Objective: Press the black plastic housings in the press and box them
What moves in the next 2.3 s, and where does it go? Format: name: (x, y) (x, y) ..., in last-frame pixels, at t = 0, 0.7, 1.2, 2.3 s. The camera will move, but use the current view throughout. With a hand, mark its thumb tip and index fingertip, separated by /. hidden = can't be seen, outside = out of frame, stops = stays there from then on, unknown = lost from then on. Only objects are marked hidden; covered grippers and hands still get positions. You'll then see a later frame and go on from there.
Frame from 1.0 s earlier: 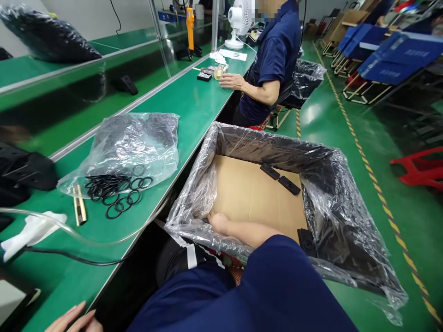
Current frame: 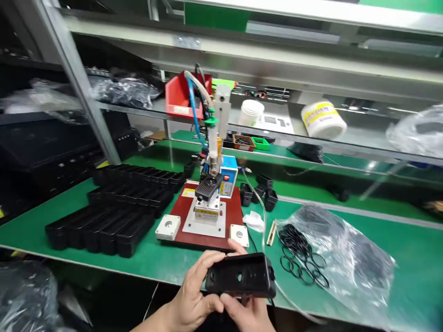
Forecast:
black plastic housing: (239, 276) (209, 261) (211, 177) (210, 180)
left hand: (219, 312)/(225, 256) (198, 279)/(196, 247) (206, 185)/(199, 170) (199, 175)/(203, 178)
right hand: (226, 295)/(227, 255) (224, 275)/(226, 245) (222, 182)/(221, 168) (225, 172)/(219, 171)

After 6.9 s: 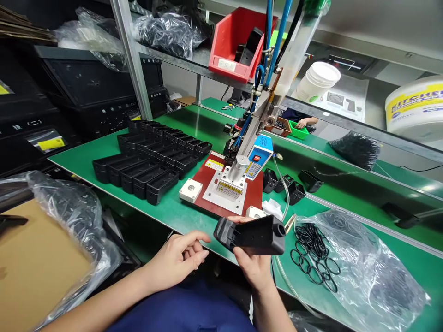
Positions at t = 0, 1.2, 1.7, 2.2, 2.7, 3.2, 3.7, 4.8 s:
black ribbed plastic cover: (251, 235) (272, 233) (223, 232) (250, 160) (245, 158) (249, 159) (248, 162) (240, 160)
left hand: (206, 252)/(210, 247) (202, 248)/(208, 242) (224, 246)/(228, 214) (248, 164)/(243, 150) (236, 152)/(240, 153) (241, 153)/(244, 154) (234, 154)/(240, 156) (226, 170)/(225, 156)
right hand: (235, 247)/(240, 222) (252, 236)/(262, 217) (226, 243)/(231, 220) (260, 167)/(268, 150) (254, 161)/(255, 154) (258, 161)/(259, 156) (253, 169)/(259, 164) (303, 225)/(300, 222)

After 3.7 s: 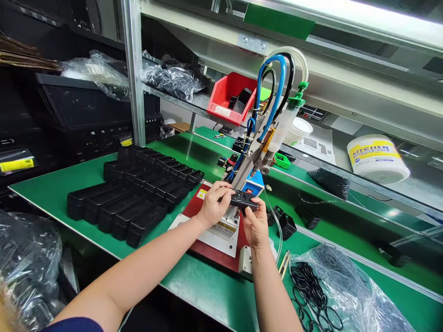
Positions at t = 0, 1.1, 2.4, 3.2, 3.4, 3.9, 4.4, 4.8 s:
black rubber O-ring: hidden hidden (304, 263) (248, 198) (238, 194) hidden hidden hidden
left hand: (229, 193)/(235, 195) (221, 209)/(220, 195) (187, 249)/(194, 249) (186, 248)/(193, 248) (186, 248)/(193, 249) (186, 248)/(193, 249) (186, 246)/(193, 247) (182, 240)/(187, 233)
right hand: (247, 208)/(252, 202) (298, 269)/(295, 264) (310, 269)/(312, 266) (251, 209)/(243, 207) (248, 206)/(239, 204) (231, 205)/(235, 192) (237, 211)/(242, 194) (257, 273)/(260, 259)

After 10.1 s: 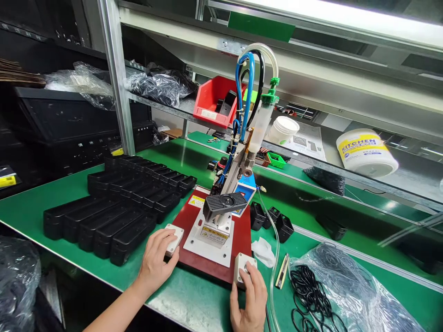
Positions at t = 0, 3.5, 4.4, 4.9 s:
black plastic housing: hidden outside (234, 204) (228, 199)
left hand: (175, 245)/(178, 237) outside/(228, 326) (232, 218)/(228, 195) (223, 197)/(223, 195)
right hand: (236, 285)/(240, 271) outside (250, 199)/(249, 183) (243, 191)/(238, 185)

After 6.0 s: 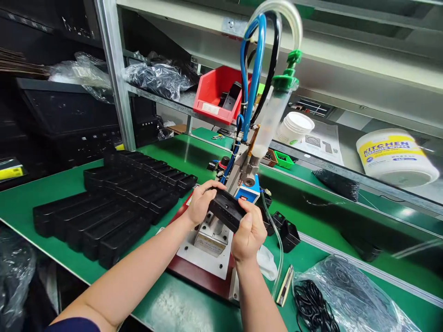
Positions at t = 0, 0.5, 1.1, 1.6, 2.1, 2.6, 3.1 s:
black plastic housing: (228, 210) (228, 209) (224, 207) (224, 207) (229, 212) (218, 220) (162, 281)
right hand: (249, 215)/(239, 203) (232, 221)/(241, 201) (235, 209)/(238, 202) (238, 215)/(237, 201) (236, 223)/(252, 202) (224, 241)/(239, 212) (178, 307)/(202, 258)

